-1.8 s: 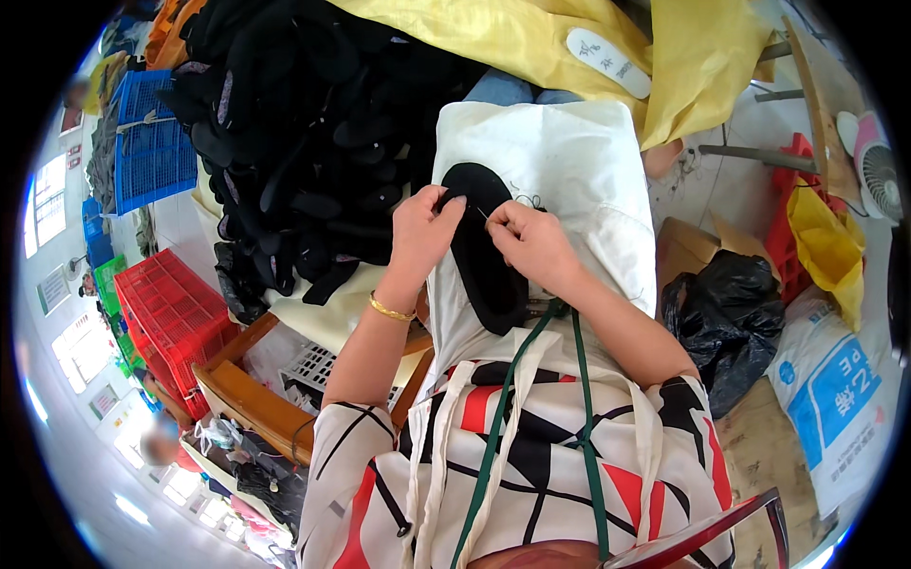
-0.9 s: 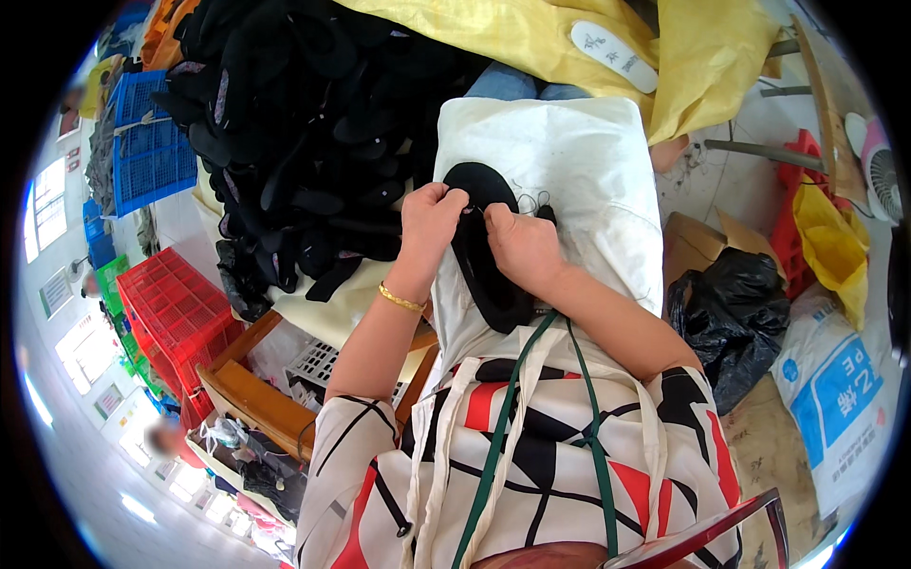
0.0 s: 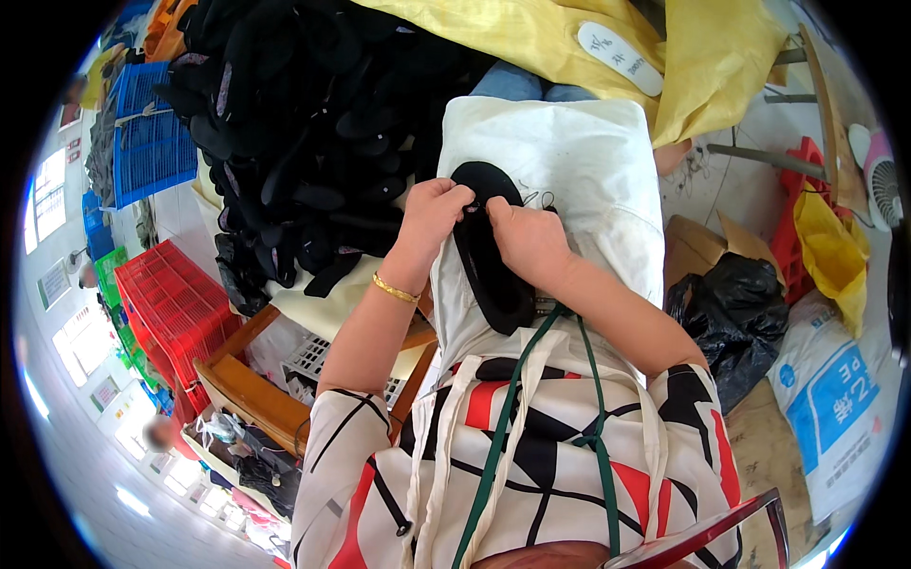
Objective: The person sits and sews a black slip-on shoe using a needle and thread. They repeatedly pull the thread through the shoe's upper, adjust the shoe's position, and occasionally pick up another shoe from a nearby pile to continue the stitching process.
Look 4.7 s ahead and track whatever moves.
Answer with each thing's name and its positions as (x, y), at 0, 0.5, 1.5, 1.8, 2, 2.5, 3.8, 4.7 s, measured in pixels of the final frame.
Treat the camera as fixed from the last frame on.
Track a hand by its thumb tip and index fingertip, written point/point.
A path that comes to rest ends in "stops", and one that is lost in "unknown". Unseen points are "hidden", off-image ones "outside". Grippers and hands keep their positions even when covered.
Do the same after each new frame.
black slip-on shoe: (487, 252) (492, 256) (495, 248) (497, 246) (498, 248) (496, 248) (522, 325) (527, 324)
sewing needle with black thread: (480, 208) (473, 190) (720, 151) (796, 189) (574, 160) (537, 134) (664, 347) (580, 294)
left hand: (470, 192)/(466, 203) (471, 190)/(466, 202) (479, 192)/(472, 203) (480, 190)/(468, 199) (478, 195)/(472, 185) (473, 209)/(476, 190) (530, 277)/(548, 258) (549, 280)/(543, 285)
right hand: (500, 226)/(502, 218) (488, 197)/(492, 193) (761, 150)/(766, 165) (818, 184)/(816, 178) (590, 180)/(584, 160) (530, 132)/(531, 138) (661, 331)/(671, 332) (598, 306)/(600, 300)

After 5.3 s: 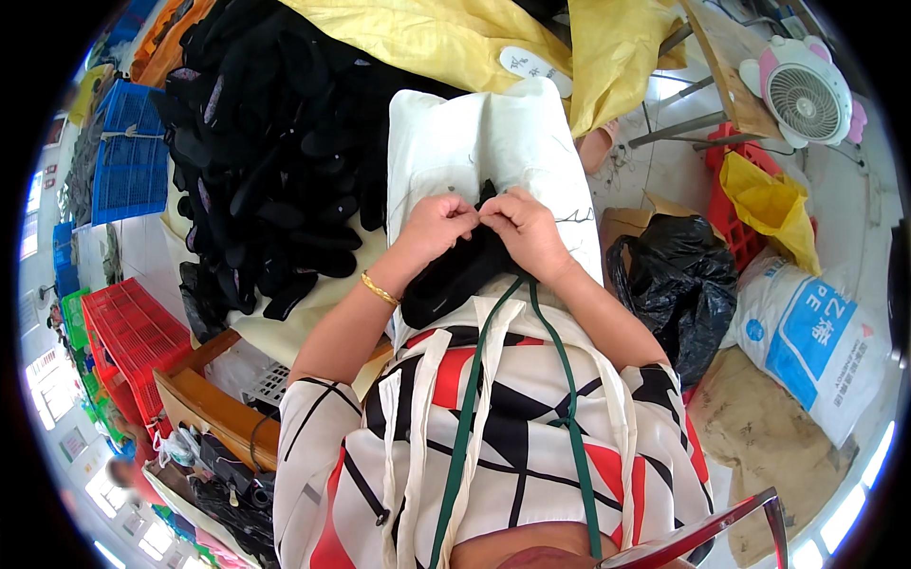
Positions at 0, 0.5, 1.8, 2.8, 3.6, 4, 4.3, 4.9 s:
sewing needle with black thread: (480, 215) (706, 252) (532, 235) (485, 215) (760, 244) (778, 242) (842, 274) (522, 220)
right hand: (491, 213)/(496, 213) (727, 257)/(721, 263) (535, 243)/(541, 234) (501, 216)/(500, 214) (783, 254)/(776, 257) (800, 247)/(794, 252) (854, 275)/(849, 278) (532, 236)/(534, 230)

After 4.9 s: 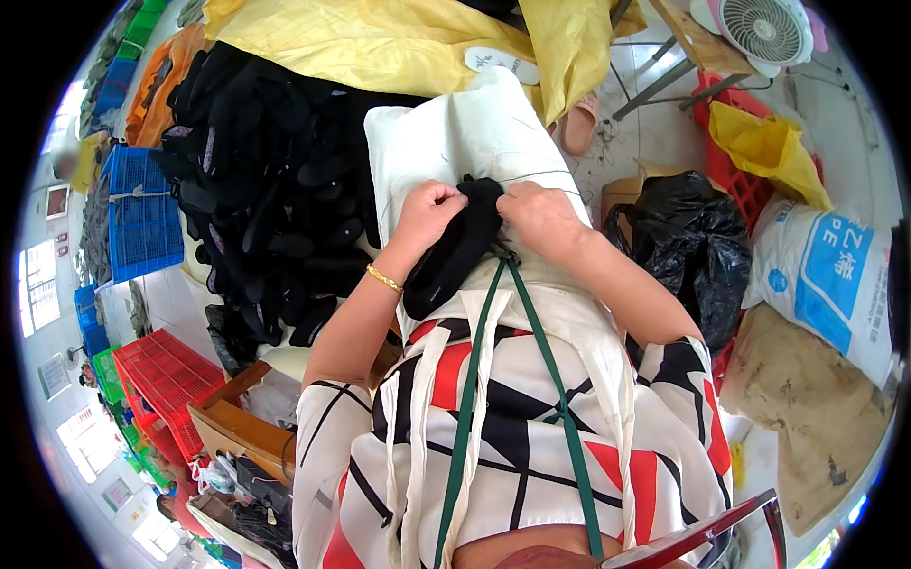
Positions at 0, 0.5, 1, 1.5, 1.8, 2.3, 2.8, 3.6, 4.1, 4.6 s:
black slip-on shoe: (455, 249) (458, 246) (455, 251) (454, 252) (451, 250) (465, 248) (436, 197) (415, 231) (423, 255) (394, 246)
small scissors on a green strap: (501, 249) (515, 243) (494, 209) (488, 207) (488, 244) (510, 240) stops
left hand: (462, 201)/(459, 203) (464, 196)/(465, 198) (464, 199)/(465, 201) (463, 198)/(465, 202) (463, 198)/(465, 201) (480, 224)/(470, 241) (451, 221)/(443, 219) (437, 246)/(426, 254) (454, 260)/(433, 267) (464, 258)/(442, 258)
right hand: (512, 216)/(513, 210) (522, 256)/(520, 239) (489, 217)/(502, 206) (483, 212)/(496, 207) (494, 227)/(505, 212) (531, 219)/(532, 216) (512, 199)/(508, 177) (465, 226)/(480, 212) (469, 230)/(473, 208) (484, 246)/(484, 242)

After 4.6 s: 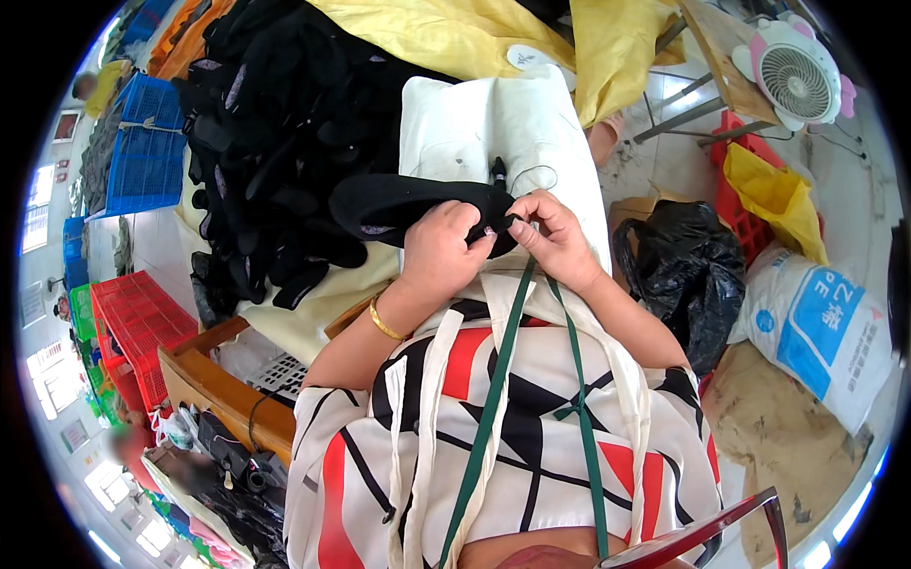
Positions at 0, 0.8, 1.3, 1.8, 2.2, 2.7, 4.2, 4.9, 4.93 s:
black slip-on shoe: (423, 208) (468, 231) (463, 219) (478, 78) hidden hidden hidden hidden hidden
sewing needle with black thread: hidden (515, 201) (536, 168) (554, 140) (566, 121) (755, 228) (513, 219) (499, 244) (498, 246)
small black fabric bow: (500, 174) (500, 174) (500, 174) (500, 174) (500, 174) (504, 173) (481, 236) (487, 250) (486, 251)
left hand: (489, 234)/(469, 229) (468, 217)/(463, 233) (468, 217)/(450, 233) (407, 193)/(405, 190) (441, 199)/(439, 201) (499, 189)/(491, 189) (474, 237)/(474, 222) (479, 251)/(480, 234) (480, 252)/(481, 235)
right hand: (512, 226)/(513, 221) (514, 213)/(510, 198) (509, 214)/(520, 190) (549, 75)/(530, 87) (579, 107)/(568, 112) (766, 226)/(759, 221) (524, 220)/(515, 216) (512, 250)/(500, 243) (512, 250)/(500, 244)

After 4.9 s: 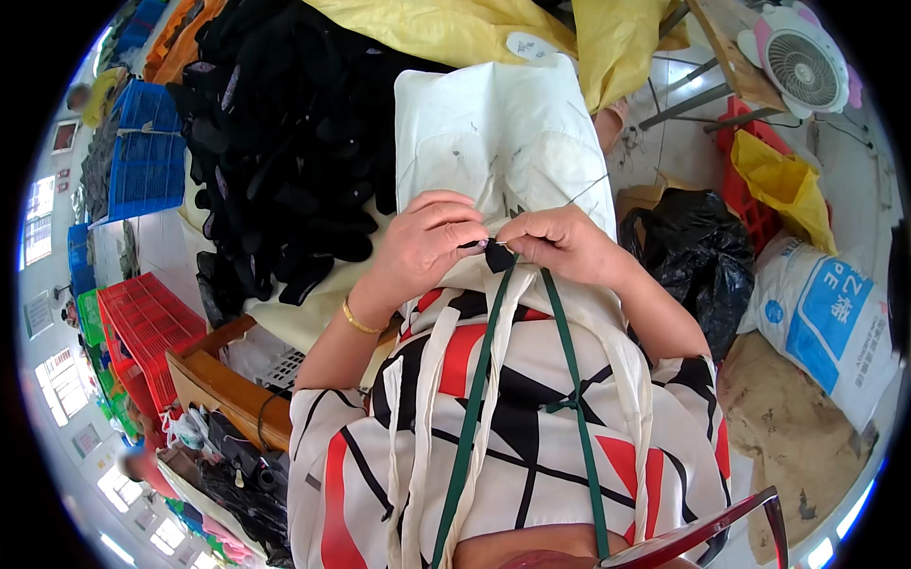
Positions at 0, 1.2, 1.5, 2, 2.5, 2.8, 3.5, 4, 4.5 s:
black slip-on shoe: hidden hidden hidden hidden hidden hidden (424, 135) (388, 125) (423, 117)
sewing needle with black thread: (501, 242) (489, 224) (478, 252) (807, 183) (522, 194) (560, 129) (554, 117) (558, 119) hidden
small black fabric bow: (488, 249) (477, 233) (473, 230) (452, 212) (502, 196) (550, 120) (565, 105) (561, 104) (496, 89)
left hand: (482, 249)/(482, 232) (485, 244)/(479, 229) (484, 237)/(481, 226) (449, 216)/(447, 212) (495, 203)/(492, 199) (419, 167)/(422, 163) (436, 146)/(428, 147) (374, 111)/(379, 111) (402, 113)/(420, 107)
right hand: (515, 246)/(502, 240) (503, 225)/(498, 209) (477, 249)/(483, 242) (814, 185)/(815, 195) (523, 206)/(520, 197) (563, 123)/(558, 119) (567, 96)/(567, 107) (570, 103)/(568, 105) (494, 104)/(493, 79)

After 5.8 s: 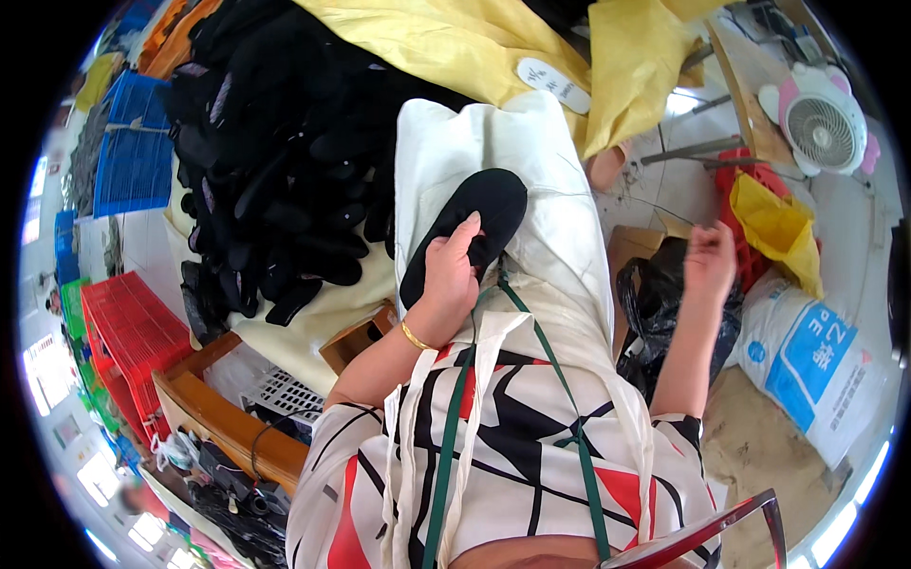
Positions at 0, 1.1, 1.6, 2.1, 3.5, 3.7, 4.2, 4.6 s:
black slip-on shoe: (467, 230) (485, 224) (484, 229) (482, 227) (481, 158) (497, 216) stops
sewing needle with black thread: (697, 229) (511, 224) (512, 229) (510, 227) (728, 203) (767, 251) (766, 274) (735, 249)
small black fabric bow: (480, 248) (502, 244) (504, 251) (500, 250) hidden hidden (479, 248) (479, 251)
left hand: (473, 216)/(483, 229) (499, 216)/(503, 214) (502, 224)/(506, 222) (493, 219)/(496, 228) (493, 218)/(472, 197) (494, 255)/(489, 234) (495, 263)/(484, 252) (487, 246)/(486, 243)
right hand: (722, 227)/(718, 229) (524, 238)/(521, 235) (521, 233)/(518, 236) (520, 237)/(515, 234) (742, 191)/(738, 207) (787, 261)/(780, 270) (788, 277)/(778, 284) (749, 249)/(749, 244)

